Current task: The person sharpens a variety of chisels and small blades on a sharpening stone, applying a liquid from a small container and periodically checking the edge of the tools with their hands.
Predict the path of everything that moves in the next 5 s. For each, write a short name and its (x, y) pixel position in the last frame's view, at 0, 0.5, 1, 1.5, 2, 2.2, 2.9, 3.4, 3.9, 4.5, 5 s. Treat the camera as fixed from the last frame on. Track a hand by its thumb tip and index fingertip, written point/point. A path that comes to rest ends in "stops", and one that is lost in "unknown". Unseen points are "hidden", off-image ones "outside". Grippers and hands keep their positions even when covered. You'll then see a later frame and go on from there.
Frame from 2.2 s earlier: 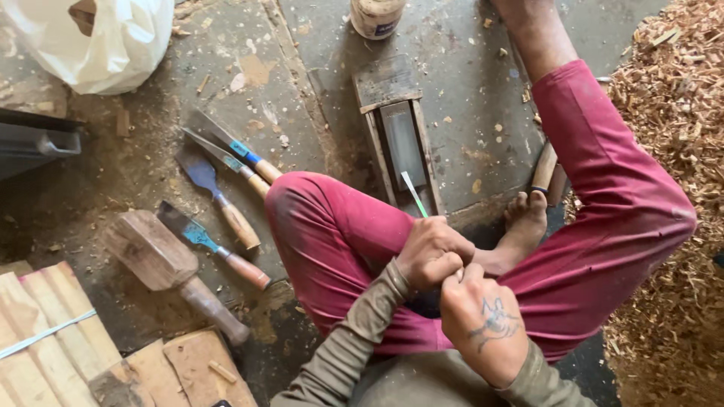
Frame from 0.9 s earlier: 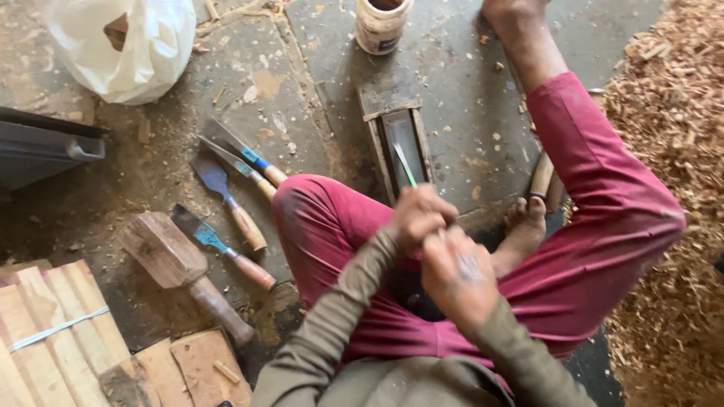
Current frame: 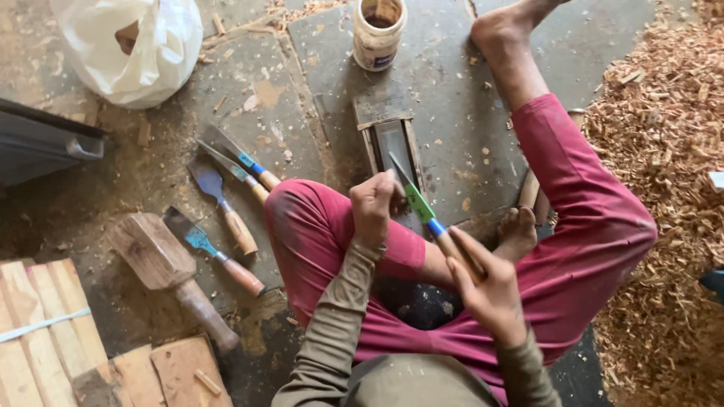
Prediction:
narrow chisel with green label, blue collar and wooden handle: (433, 224) (437, 239) (438, 259) (441, 276) (372, 272) (377, 278) (355, 274) (356, 284) (405, 324) (465, 348) (472, 347)
left hand: (391, 173)/(400, 195) (420, 187)/(421, 191) (428, 209)/(411, 226) (435, 228)/(418, 245) (366, 244)/(354, 256) (373, 251)/(363, 269) (306, 247)/(298, 281) (314, 250)/(292, 284) (337, 278)/(327, 259) (408, 295)/(425, 281) (408, 292)/(408, 279)
right hand: (447, 265)/(449, 233) (437, 266)/(451, 238) (439, 278)/(436, 250) (439, 284)/(425, 270) (372, 273)/(365, 283) (378, 280)/(380, 293) (382, 305)/(346, 268) (389, 325)/(352, 275) (426, 349)/(401, 305) (489, 347)/(452, 363) (508, 349)/(460, 351)

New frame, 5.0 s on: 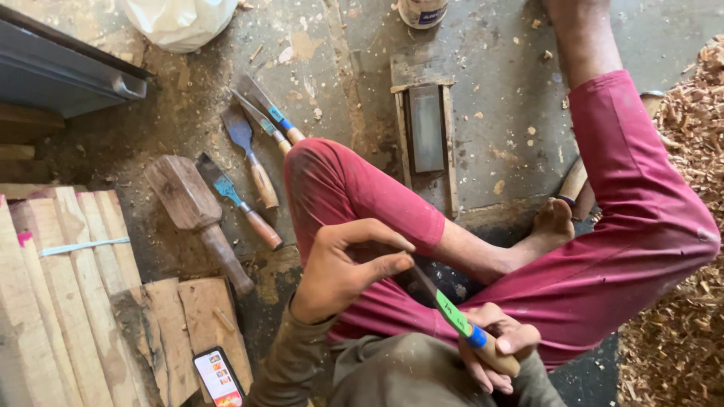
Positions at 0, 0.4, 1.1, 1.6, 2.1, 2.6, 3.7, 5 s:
narrow chisel with green label, blue collar and wooden handle: (469, 331) (468, 329) (446, 257) (437, 230) (444, 229) (442, 220) (444, 196) (445, 191)
left hand: (408, 259)/(412, 247) (400, 259)/(391, 232) (407, 182)/(397, 160) (491, 228)/(484, 235) (504, 235)/(470, 244) (485, 221)/(489, 233) (482, 204)/(464, 221) (473, 214)/(480, 214)
right hand: (513, 345)/(460, 335) (508, 353)/(448, 317) (447, 305)/(450, 248) (433, 271)/(437, 260) (441, 277)/(445, 247) (440, 261)/(446, 254) (441, 238)/(445, 243) (442, 236)/(449, 237)

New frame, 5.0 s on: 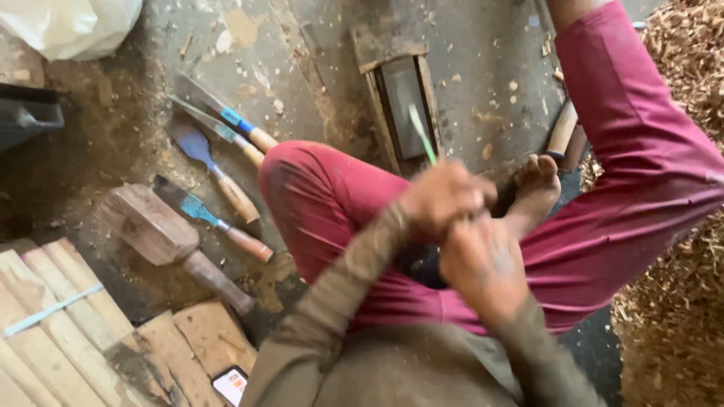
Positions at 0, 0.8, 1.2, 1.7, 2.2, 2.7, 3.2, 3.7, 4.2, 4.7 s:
narrow chisel with green label, blue collar and wooden handle: (446, 190) (445, 205) (435, 169) (443, 146) outside outside outside (504, 140) (475, 165) (483, 169)
left hand: (481, 214)/(482, 206) (480, 217)/(487, 208) (472, 182)/(470, 183) (489, 155)/(493, 152) (323, 66)/(331, 57) (340, 42)/(349, 43) (351, 51)/(361, 53) (342, 48)/(353, 49) (345, 26)/(351, 22) outside
right hand: (452, 242)/(460, 242) (449, 241)/(456, 245) (446, 213)/(458, 230) (455, 183)/(470, 194) outside outside outside (534, 188)/(525, 147) (495, 204)/(497, 173) (493, 216)/(507, 189)

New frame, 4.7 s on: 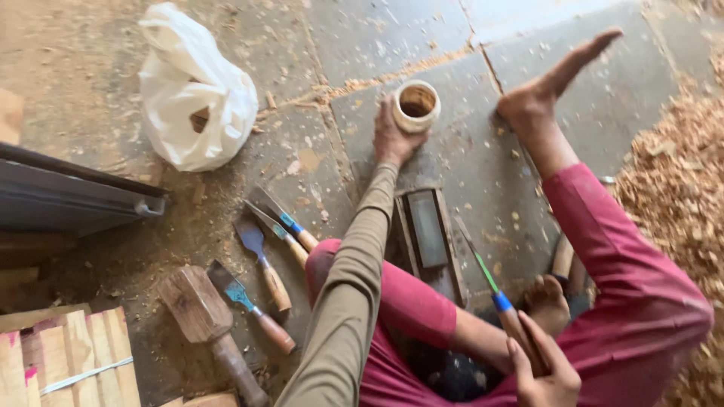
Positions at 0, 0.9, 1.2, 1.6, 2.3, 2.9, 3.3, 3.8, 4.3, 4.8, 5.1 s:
narrow chisel with green label, blue collar and wooden handle: (499, 298) (518, 254) (485, 216) (478, 229) (503, 278) (515, 280) (486, 227) (480, 230) (534, 281) (491, 278) (496, 284)
small open white plastic jar: (413, 110) (439, 181) (439, 198) (435, 201) (404, 162) (413, 172) (442, 187) (450, 196) (425, 172) (416, 166) (420, 170)
left hand: (430, 133)/(391, 95) (454, 201)/(423, 152) (456, 221)/(436, 176) (454, 226)/(432, 177) (424, 180)/(382, 141) (426, 186)/(390, 147) (459, 208)/(435, 166) (464, 221)/(451, 173) (442, 188)/(409, 145) (430, 185)/(394, 145) (433, 186)/(397, 145)
right hand: (513, 347)/(524, 320) (540, 300)/(547, 259) (523, 253)/(497, 216) (510, 259)/(504, 229) (525, 324)/(522, 287) (529, 328)/(537, 294) (503, 263)/(494, 232) (520, 264)/(515, 238) (578, 337)/(579, 305) (511, 324)/(508, 293) (514, 331)/(514, 301)

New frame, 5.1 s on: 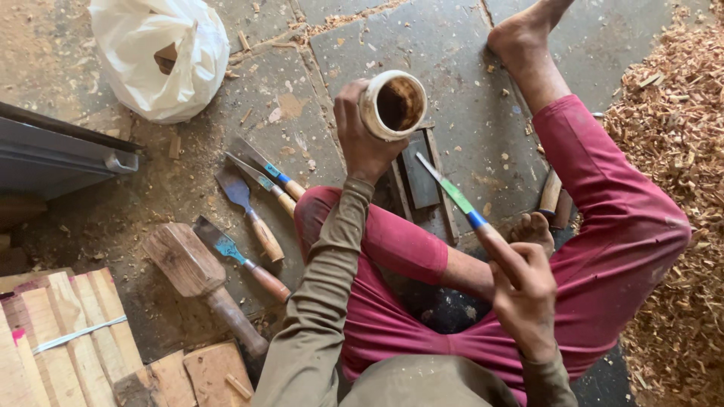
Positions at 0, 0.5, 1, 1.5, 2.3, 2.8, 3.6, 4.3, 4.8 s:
narrow chisel with green label, blue collar and wooden handle: (474, 218) (451, 155) (504, 202) (483, 215) (499, 246) (469, 261) (446, 248) (436, 225) (440, 250)
small open white plastic jar: (390, 106) (412, 125) (400, 121) (377, 106) (351, 59) (366, 57) (364, 70) stops
left hand: (407, 126)/(365, 82) (434, 156)/(411, 110) (424, 143)/(390, 96) (396, 124)/(354, 85) (379, 80)/(323, 49) (386, 79)/(339, 47) (428, 241)/(429, 209) (476, 230)/(448, 237) (476, 259)/(457, 262)
right hand: (493, 262)/(492, 232) (472, 188)/(461, 155) (546, 247)/(545, 218) (506, 264)/(504, 230) (499, 286)/(510, 249) (466, 301)/(476, 265) (456, 287)/(454, 249) (437, 257)/(440, 247) (445, 288)/(450, 279)

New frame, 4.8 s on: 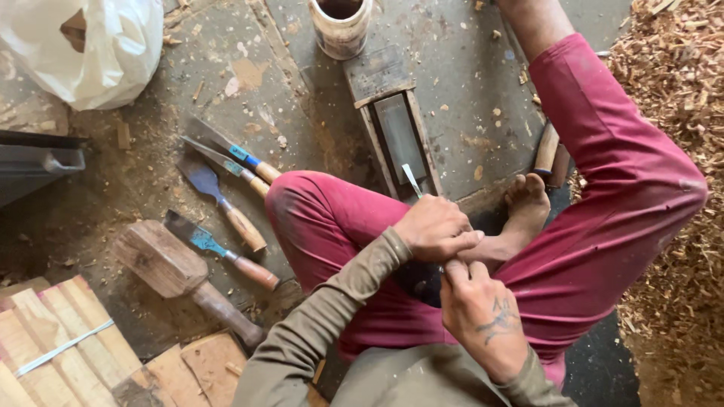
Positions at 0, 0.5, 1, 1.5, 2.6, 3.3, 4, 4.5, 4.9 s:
narrow chisel with green label, blue collar and wooden handle: (439, 232) (432, 215) (433, 211) (435, 199) (429, 186) (436, 229) (439, 241) (439, 223) (432, 180)
left hand: (475, 238)/(454, 239) (464, 217)/(448, 219) (458, 213)/(454, 210) (461, 201)/(445, 200) (454, 189)/(447, 187) (461, 233)/(461, 233) (461, 245)/(458, 247) (467, 223)/(465, 221) (457, 177)/(448, 177)
right hand: (446, 276)/(450, 266) (440, 256)/(442, 244) (442, 258)/(441, 235) (443, 247)/(447, 229) (439, 232)/(443, 209) (445, 277)/(448, 253) (446, 285)/(449, 266) (445, 273)/(449, 245) (438, 224)/(442, 206)

